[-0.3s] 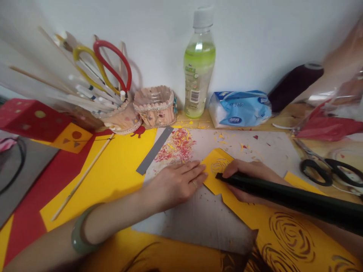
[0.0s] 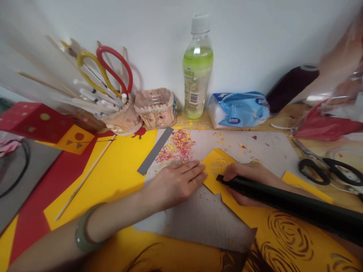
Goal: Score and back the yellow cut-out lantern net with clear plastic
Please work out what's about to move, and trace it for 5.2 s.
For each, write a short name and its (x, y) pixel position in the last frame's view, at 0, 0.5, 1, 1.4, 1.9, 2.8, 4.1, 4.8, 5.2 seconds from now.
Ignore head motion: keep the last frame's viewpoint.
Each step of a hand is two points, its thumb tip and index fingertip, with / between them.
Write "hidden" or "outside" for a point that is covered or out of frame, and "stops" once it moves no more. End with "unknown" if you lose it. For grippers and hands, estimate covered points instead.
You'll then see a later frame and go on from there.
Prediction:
yellow cut-out lantern net: (261, 215) (260, 214) (263, 210) (262, 210) (264, 211) (266, 210) (176, 187) (176, 179) (176, 184)
black craft knife: (286, 201) (287, 197) (296, 191) (309, 187) (296, 195) (317, 184) outside (333, 176) (308, 166)
left hand: (197, 181)/(205, 175) (198, 181)/(206, 175) (213, 181)/(208, 164) (211, 173)/(204, 169) (203, 157)/(202, 164) (204, 167)/(199, 152) (213, 138)/(210, 146) (200, 145)/(211, 142) (203, 159)/(207, 145)
right hand: (230, 185)/(227, 185) (227, 183)/(223, 179) (222, 175)/(221, 163) (230, 163)/(230, 154) (225, 168)/(219, 156) (243, 149)/(239, 140) (267, 142)/(266, 134) (244, 156)/(243, 149) (235, 158)/(233, 150)

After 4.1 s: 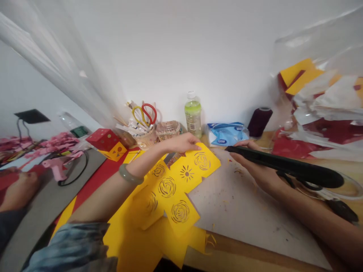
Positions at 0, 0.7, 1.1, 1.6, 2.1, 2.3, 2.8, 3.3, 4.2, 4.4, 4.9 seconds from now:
black craft knife: (282, 164) (268, 171) (260, 168) (259, 172) (261, 175) (260, 176) (256, 176) (257, 175) (255, 189) (254, 191) (252, 203)
left hand: (200, 149)/(200, 154) (196, 157)/(205, 155) (198, 166)/(202, 158) (203, 180)/(209, 174) (198, 179)/(211, 177) (197, 179)/(211, 177) (196, 179)/(211, 177) (197, 179)/(211, 177) (208, 188)/(214, 176) (207, 188)/(214, 176) (207, 187)/(212, 174)
right hand: (231, 151)/(234, 148) (220, 162)/(222, 158) (218, 165)/(219, 160) (218, 167)/(217, 163) (218, 168)/(216, 165) (217, 168)/(216, 165) (216, 169)/(214, 166) (217, 169)/(215, 165) (216, 173)/(216, 171) (216, 174)/(216, 173) (219, 180)/(223, 185)

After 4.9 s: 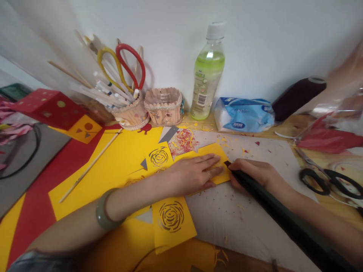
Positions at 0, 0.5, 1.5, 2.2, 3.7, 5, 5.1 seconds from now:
yellow cut-out lantern net: (178, 175) (178, 175) (173, 165) (175, 165) (178, 201) (179, 195) (181, 191)
black craft knife: (286, 219) (277, 220) (311, 173) (315, 178) (320, 198) (310, 175) (301, 170)
left hand: (215, 185)/(220, 167) (215, 184)/(221, 167) (206, 186)/(220, 184) (206, 186)/(216, 185) (211, 176)/(222, 171) (209, 166)/(218, 158) (208, 160)/(215, 152)
right hand: (234, 178)/(239, 186) (235, 180)/(239, 188) (241, 166)/(238, 163) (235, 174)/(231, 172) (234, 178)/(231, 175) (234, 166)/(232, 164) (233, 160)/(230, 157)

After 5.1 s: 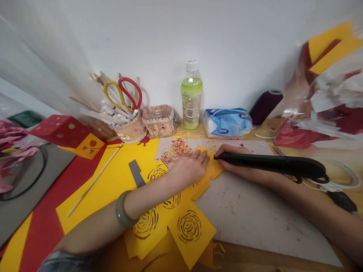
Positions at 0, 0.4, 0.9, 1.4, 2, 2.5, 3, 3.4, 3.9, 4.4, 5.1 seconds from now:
yellow cut-out lantern net: (180, 195) (181, 192) (181, 193) (180, 189) (181, 188) (180, 188) (181, 187) (181, 187) (181, 186) (182, 186) (182, 181)
black craft knife: (271, 163) (270, 169) (275, 170) (273, 160) (271, 170) (270, 161) (269, 163) (264, 163) (267, 168) (260, 168) (269, 168)
left hand: (201, 164)/(207, 156) (200, 164)/(210, 157) (200, 165)/(209, 157) (199, 161)/(207, 157) (205, 170)/(215, 165) (207, 170)/(215, 165) (206, 171)/(214, 166) (201, 168)/(212, 167) (211, 153)/(212, 152) unknown
right hand: (220, 161)/(218, 159) (219, 161)/(217, 158) (220, 162)/(220, 160) (220, 161)/(220, 160) (219, 164)/(222, 163) (220, 162)/(222, 160) (221, 157)/(219, 153) (221, 156)/(218, 152) (225, 149)/(223, 145) (225, 150)/(222, 146) (229, 146)/(227, 141)

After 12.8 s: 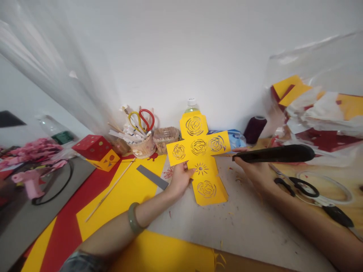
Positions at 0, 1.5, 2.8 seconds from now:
yellow cut-out lantern net: (200, 159) (201, 158) (203, 166)
black craft knife: (275, 155) (273, 163) (254, 166)
right hand: (235, 157)/(233, 151) (233, 155)/(233, 152) (257, 146)/(252, 145)

